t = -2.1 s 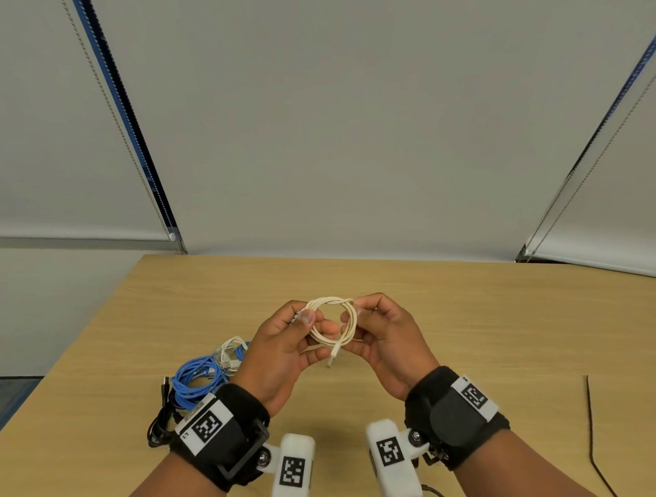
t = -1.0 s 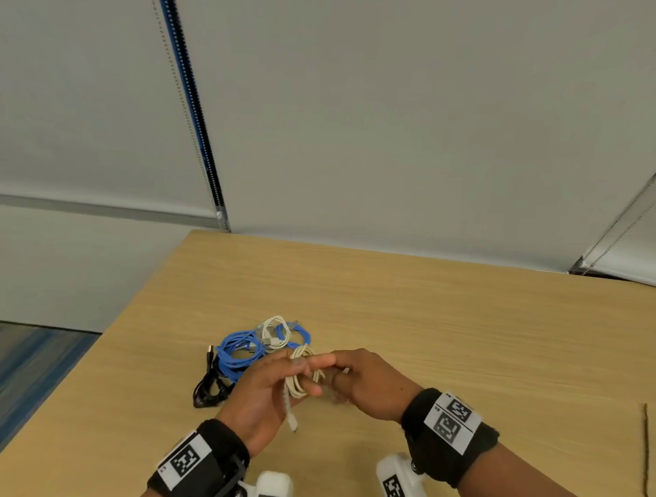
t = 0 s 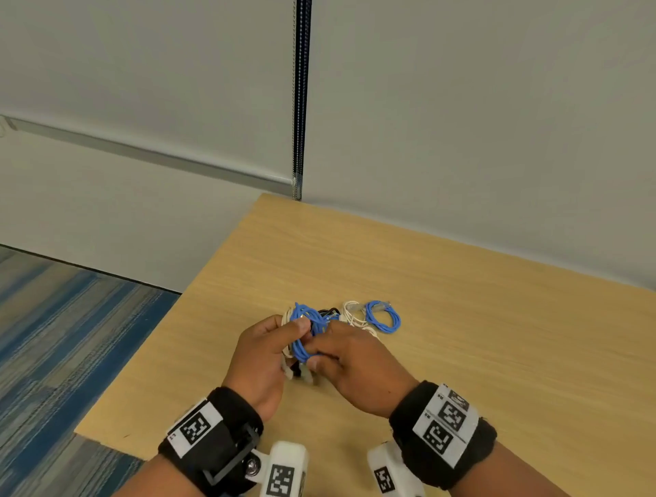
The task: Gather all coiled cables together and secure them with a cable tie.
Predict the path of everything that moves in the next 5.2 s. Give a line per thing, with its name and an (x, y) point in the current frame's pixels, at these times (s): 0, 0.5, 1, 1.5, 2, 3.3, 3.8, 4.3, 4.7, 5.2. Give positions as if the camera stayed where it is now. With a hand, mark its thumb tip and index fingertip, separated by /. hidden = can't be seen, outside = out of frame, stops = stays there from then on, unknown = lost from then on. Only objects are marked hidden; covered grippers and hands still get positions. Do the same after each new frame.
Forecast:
cream coiled cable: (288, 330) (277, 352) (337, 369) hidden hidden (253, 368) (229, 388) (262, 356) (292, 339) (265, 341)
blue coiled cable: (305, 330) (296, 340) (367, 391) (296, 405) (279, 379) hidden hidden hidden (306, 337) hidden
small white coiled cable: (364, 330) (367, 354) (364, 369) (297, 382) (290, 363) hidden hidden hidden hidden hidden
blue and black cable coils: (328, 316) (328, 316) (328, 316) (333, 338) (338, 336) (287, 348) (264, 363) (293, 349) (318, 337) (284, 341)
small blue coiled cable: (382, 317) (382, 317) (382, 317) (382, 317) (382, 317) (383, 315) (346, 317) (368, 338) (339, 347) (303, 356)
thin white coiled cable: (354, 313) (354, 313) (354, 313) (354, 313) (354, 313) (354, 313) (343, 330) (354, 326) (329, 334) (295, 342)
black coiled USB cable: (318, 356) (318, 356) (318, 356) (318, 356) (318, 356) (318, 356) (318, 356) (318, 356) (312, 357) (304, 357)
left hand: (308, 322)/(308, 327) (291, 327)/(297, 330) (368, 367)/(353, 380) (285, 378)/(292, 391) (278, 354)/(285, 357) (283, 354)/(283, 342) (264, 373)/(263, 358) (295, 350)/(290, 348) (327, 353)/(327, 338) (310, 363)/(291, 345)
right hand: (308, 362)/(303, 364) (371, 346)/(369, 337) (363, 357)/(361, 351) (337, 356)/(332, 339) (344, 331)/(345, 335) (379, 334)/(373, 322) (358, 336)/(346, 317) (355, 333)/(362, 344) (335, 341)/(336, 355) (302, 338)/(301, 356)

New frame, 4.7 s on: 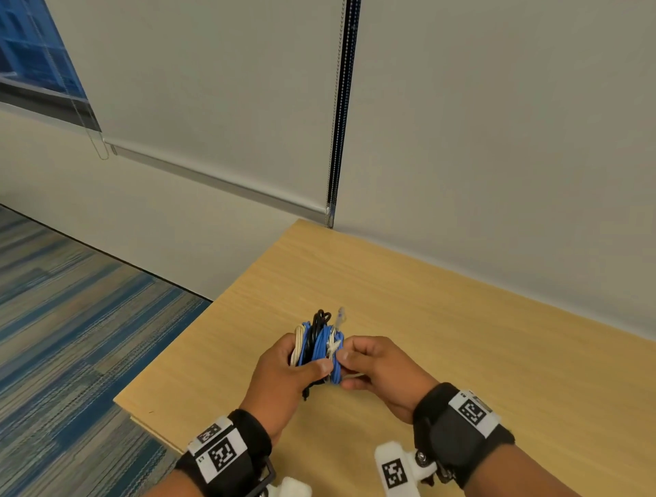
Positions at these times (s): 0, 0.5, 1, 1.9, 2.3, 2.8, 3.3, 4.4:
cream coiled cable: (297, 344) (274, 343) (316, 368) (396, 418) (454, 397) (457, 381) (543, 417) (579, 431)
blue and black cable coils: (320, 345) (290, 344) (334, 364) (419, 402) (475, 420) (481, 396) (568, 429) (605, 441)
small blue coiled cable: (337, 358) (304, 360) (263, 359) (439, 413) (489, 431) (494, 414) (577, 439) (612, 460)
thin white coiled cable: (332, 346) (300, 348) (259, 356) (447, 407) (514, 427) (517, 403) (616, 448) outside
black coiled USB cable: (315, 367) (310, 367) (305, 367) (454, 414) (503, 437) (512, 422) (598, 450) (643, 471)
left hand: (327, 362)/(327, 348) (310, 368)/(296, 351) (247, 353)/(241, 347) (417, 391)/(423, 403) (481, 407)/(451, 424) (486, 389)/(492, 400) (607, 475)/(574, 446) (631, 475)/(621, 468)
right hand: (336, 352)/(335, 365) (306, 344)/(303, 360) (311, 380)/(319, 371) (456, 403)/(434, 408) (511, 422)/(495, 436) (516, 414)/(497, 423) (593, 436)/(605, 466) outside

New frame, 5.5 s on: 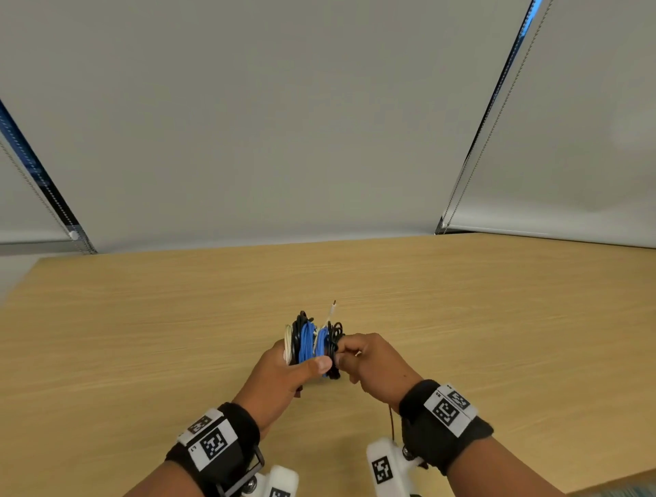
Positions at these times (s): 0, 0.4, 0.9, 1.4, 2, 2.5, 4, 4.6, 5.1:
cream coiled cable: (289, 345) (301, 353) (293, 350) (298, 353) (274, 338) (264, 320) (282, 374) hidden hidden
blue coiled cable: hidden (304, 380) (302, 350) (307, 344) (289, 340) (283, 351) (290, 377) (288, 386) (290, 387)
blue and black cable coils: (304, 340) (318, 364) (318, 351) (321, 352) (304, 352) (301, 364) (311, 376) stops
small blue coiled cable: (322, 343) (333, 364) (336, 354) (333, 356) (321, 361) (323, 364) (336, 371) hidden hidden
thin white coiled cable: (316, 341) hidden hidden hidden (315, 359) (315, 359) (325, 359) hidden hidden
black coiled USB cable: (334, 348) (342, 367) (344, 360) (341, 358) (331, 358) (341, 340) (343, 353) (335, 368) (333, 374)
black cable tie: (391, 415) (374, 407) (375, 401) (374, 396) (361, 386) (279, 337) (304, 327) (317, 330) (320, 333)
left hand: (329, 354)/(324, 348) (311, 348)/(318, 366) (301, 329)/(319, 343) (304, 337)/(301, 357) (267, 327)/(287, 333) (252, 307)/(258, 317) (294, 337)/(306, 328) (305, 338)/(311, 337) (309, 339)/(319, 333)
right hand: (336, 356)/(338, 370) (341, 376)/(322, 368) (343, 367)/(324, 358) (342, 367)/(322, 359) (338, 376)/(330, 368) (352, 356)/(348, 345) (355, 354)/(351, 346) (331, 332)/(323, 328) (318, 340)/(318, 330)

